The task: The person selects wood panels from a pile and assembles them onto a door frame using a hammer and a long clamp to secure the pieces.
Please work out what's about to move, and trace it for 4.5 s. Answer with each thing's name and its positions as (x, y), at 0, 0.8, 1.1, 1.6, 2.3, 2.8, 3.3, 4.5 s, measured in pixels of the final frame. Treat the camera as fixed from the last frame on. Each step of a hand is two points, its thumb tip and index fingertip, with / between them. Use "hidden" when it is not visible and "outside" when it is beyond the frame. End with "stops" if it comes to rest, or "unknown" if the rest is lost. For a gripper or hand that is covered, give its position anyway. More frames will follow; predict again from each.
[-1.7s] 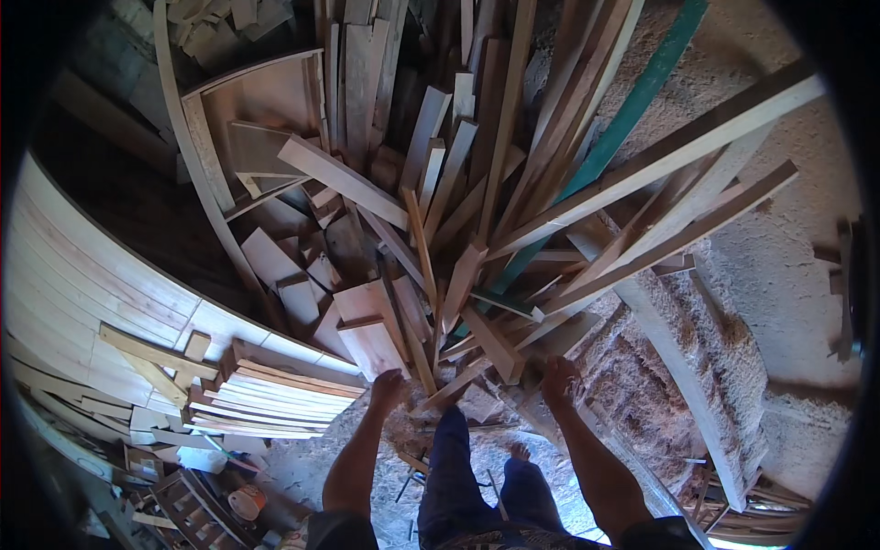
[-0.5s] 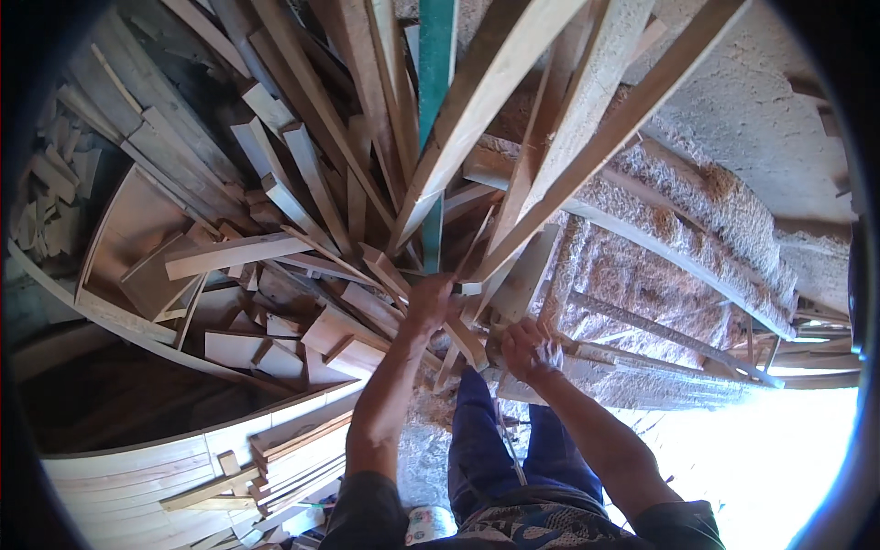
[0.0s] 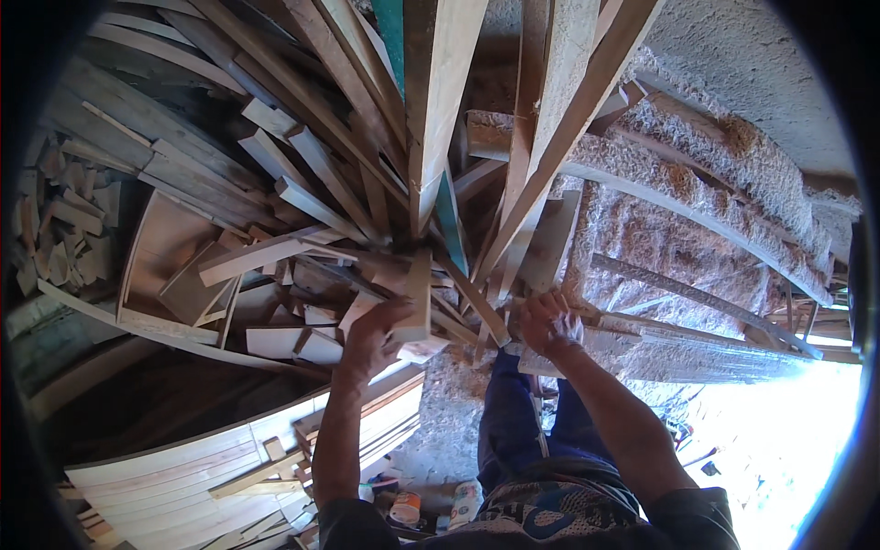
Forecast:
pale wooden batten: (417, 296) (302, 314) (331, 352) (469, 351) (755, 437) (762, 451) (743, 435) (693, 389)
left hand: (405, 334)/(411, 307) (180, 403)/(182, 368) (168, 458)/(185, 443) (229, 506)/(257, 502) (749, 515)/(767, 493) (752, 524)/(769, 503) (733, 496)/(759, 474) (632, 421)/(632, 402)
right hand: (526, 313)/(528, 309) (525, 306)/(528, 305) (522, 305)/(525, 300) (628, 338)/(608, 307) (763, 396)/(763, 382) (762, 412)/(761, 394) (751, 412)/(750, 397) (711, 385)/(699, 376)

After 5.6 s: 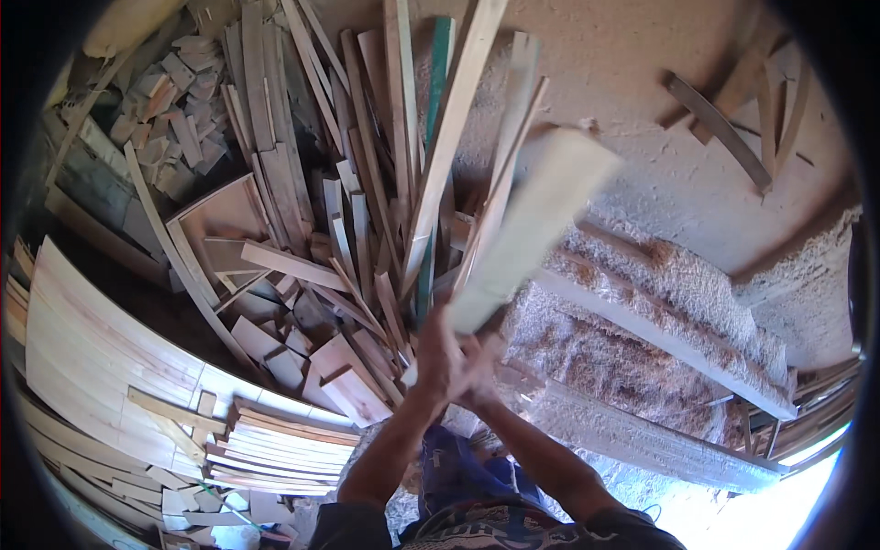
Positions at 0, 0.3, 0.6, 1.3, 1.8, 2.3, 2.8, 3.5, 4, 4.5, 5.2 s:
pale wooden batten: (520, 241) (317, 215) (331, 192) hidden hidden hidden hidden hidden hidden hidden hidden
weathered gray-green wooden slat: hidden hidden hidden (428, 177) (431, 181) (456, 185) (464, 201) (480, 107) (489, 72) (679, 437) outside
left hand: (472, 342)/(444, 309) (348, 248)/(315, 241) (348, 198)/(339, 191) (439, 194)/(426, 200) (442, 188)/(414, 185) (455, 185)/(443, 186) (465, 201)/(461, 197) (463, 54)/(484, 64) outside (708, 298)/(723, 312) (686, 488)/(679, 488)
right hand: (457, 364)/(457, 348) (479, 347)/(487, 337) (476, 349)/(484, 349) (472, 356)/(478, 354) (474, 364)/(481, 362) (473, 363)/(479, 361) (475, 361)/(481, 361) (475, 359)/(481, 358) (500, 336)/(499, 326) (637, 500)/(635, 490) outside

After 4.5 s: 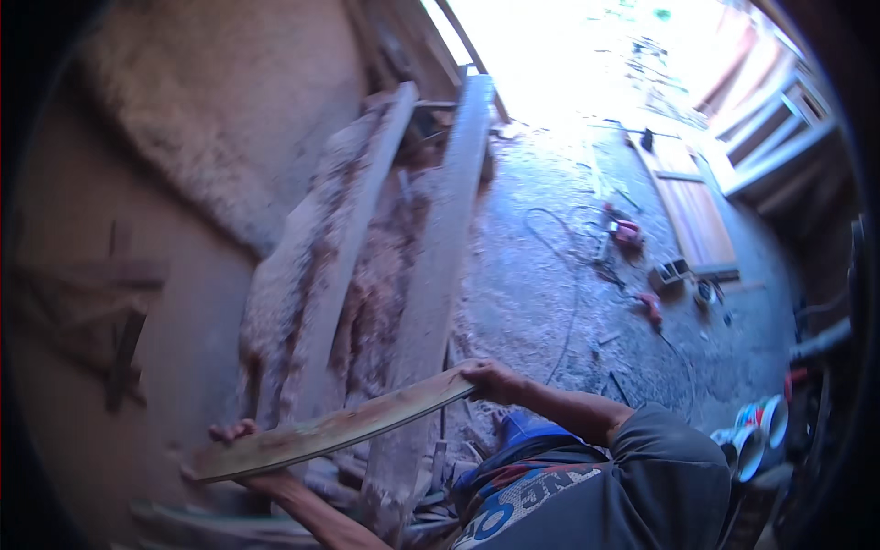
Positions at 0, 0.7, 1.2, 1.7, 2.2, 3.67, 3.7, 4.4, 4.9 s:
weathered gray-green wooden slat: (341, 429) (554, 273) (527, 154) (539, 114) (562, 96) (594, 103) stops
green-handled hammer: (628, 197) (628, 197) (628, 197) (628, 197) (628, 197) (628, 197) (628, 197) (645, 111) (593, 100)
left hand: (212, 454)/(217, 430) (452, 300)/(459, 298) (494, 189)/(493, 203) (521, 127)/(522, 141) (541, 96)/(540, 106) (579, 103)/(573, 108) (579, 106)/(574, 111) (584, 114)/(580, 119) (583, 113)/(579, 118)
right hand: (467, 371)/(458, 371) (632, 238)/(632, 240) (592, 192)/(592, 200) (609, 226)/(608, 231) (606, 173)/(603, 176) (612, 219)/(617, 225) (614, 220)/(618, 226) (641, 124)/(643, 126) (596, 113)/(598, 109)

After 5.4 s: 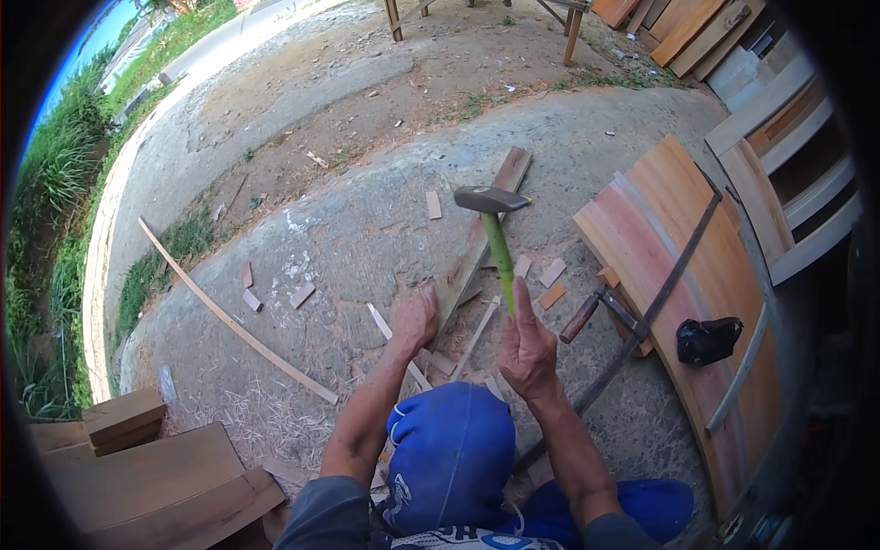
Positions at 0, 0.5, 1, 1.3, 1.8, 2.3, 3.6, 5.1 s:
weathered gray-green wooden slat: (476, 247) (478, 243) (483, 245) (474, 256) (464, 271) (462, 271) (394, 301) (388, 290)
green-handled hammer: (498, 247) (557, 281) (471, 301) (521, 246) (492, 251) (478, 258) (517, 238) (505, 241)
left hand: (431, 293)/(425, 308) (430, 292)/(424, 303) (429, 289)/(422, 300) (423, 302)/(415, 318) (407, 323)/(399, 341) (407, 327)/(399, 339) (307, 343)/(297, 344) (296, 334)/(288, 331)
right hand: (508, 330)/(523, 286) (511, 340)/(525, 295) (492, 345)/(493, 307) (517, 317)/(531, 275) (513, 296)/(516, 255) (499, 308)/(504, 268) (524, 266)/(530, 237) (512, 267)/(515, 235)

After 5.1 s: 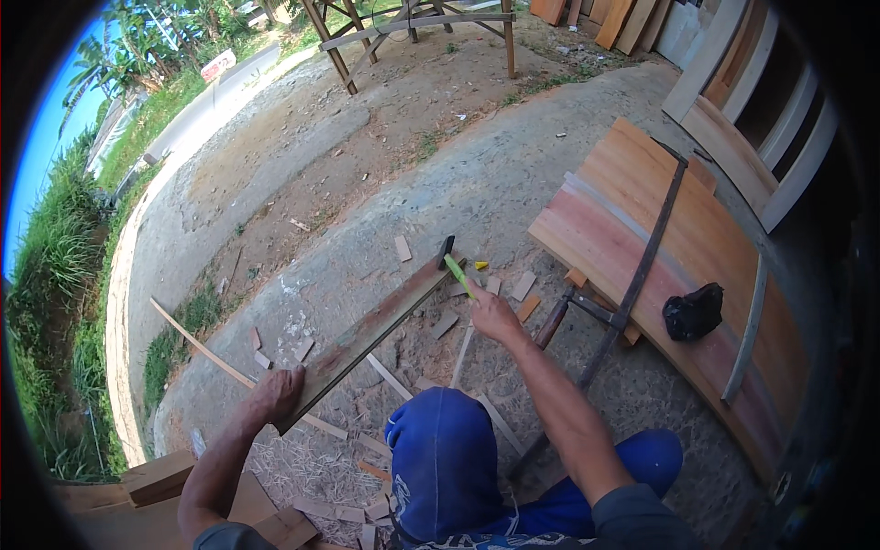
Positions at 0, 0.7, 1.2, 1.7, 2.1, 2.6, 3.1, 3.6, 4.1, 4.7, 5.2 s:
weathered gray-green wooden slat: (371, 333) (402, 296) (568, 179) (614, 184) (608, 187) (609, 186) (610, 185) (615, 191) (619, 189) (612, 192) (620, 188)
green-handled hammer: (457, 271) (581, 171) (683, 379) (709, 360) (697, 334) (680, 311) (656, 296) (653, 293) (651, 294) (655, 281) (638, 236)
left hand: (298, 381)/(292, 380) (344, 385)/(340, 391) (538, 237)/(521, 230) (586, 241)/(575, 214) (571, 256)/(557, 228) (570, 255)/(557, 227) (576, 258)/(566, 232) (582, 260)/(573, 237) (589, 247)/(574, 232) (578, 222)/(567, 217) (585, 230)/(576, 218)
right hand: (475, 291)/(473, 261) (571, 216)/(573, 208) (681, 454)/(671, 422) (699, 422)/(691, 397) (688, 381)/(682, 360) (673, 349)/(670, 337) (655, 336)/(661, 321) (652, 334)/(660, 315) (651, 334)/(658, 317) (651, 320)/(657, 308) (643, 282)/(654, 250)

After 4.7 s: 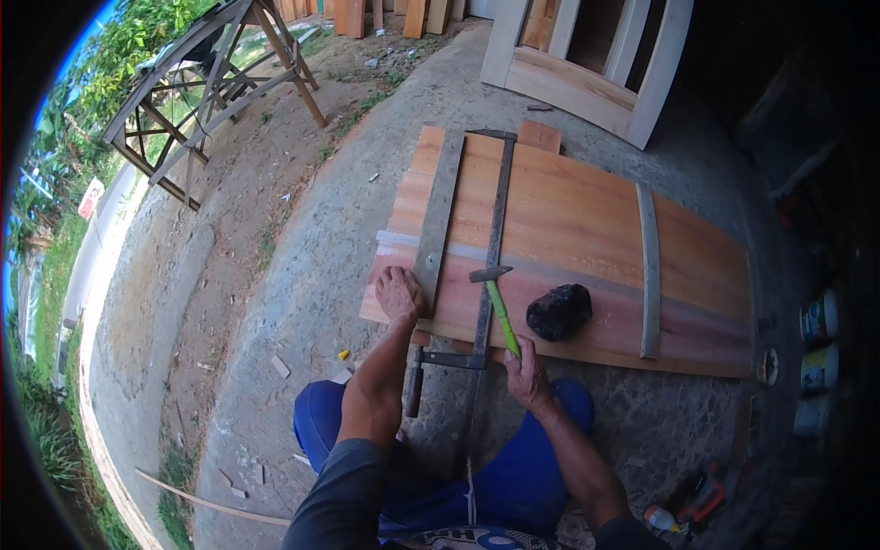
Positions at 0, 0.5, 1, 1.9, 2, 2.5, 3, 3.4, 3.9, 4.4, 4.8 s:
green-handled hammer: (500, 311) (464, 277) (480, 249) (503, 300) (502, 300) (501, 297) (496, 300) (487, 304) (461, 287) (445, 282) (444, 282)
left hand: (413, 273)/(402, 271) (424, 276)/(412, 267) (424, 275)/(417, 268) (442, 292)/(411, 268) stops
right hand: (509, 352)/(514, 335) (486, 319)/(484, 285) (487, 300)/(486, 266) (511, 342)/(515, 310) (512, 342)/(516, 310) (510, 340)/(514, 309) (506, 339)/(510, 308) (501, 343)/(503, 312) (486, 327)/(479, 296) (470, 319)/(463, 289) (473, 318)/(473, 289)

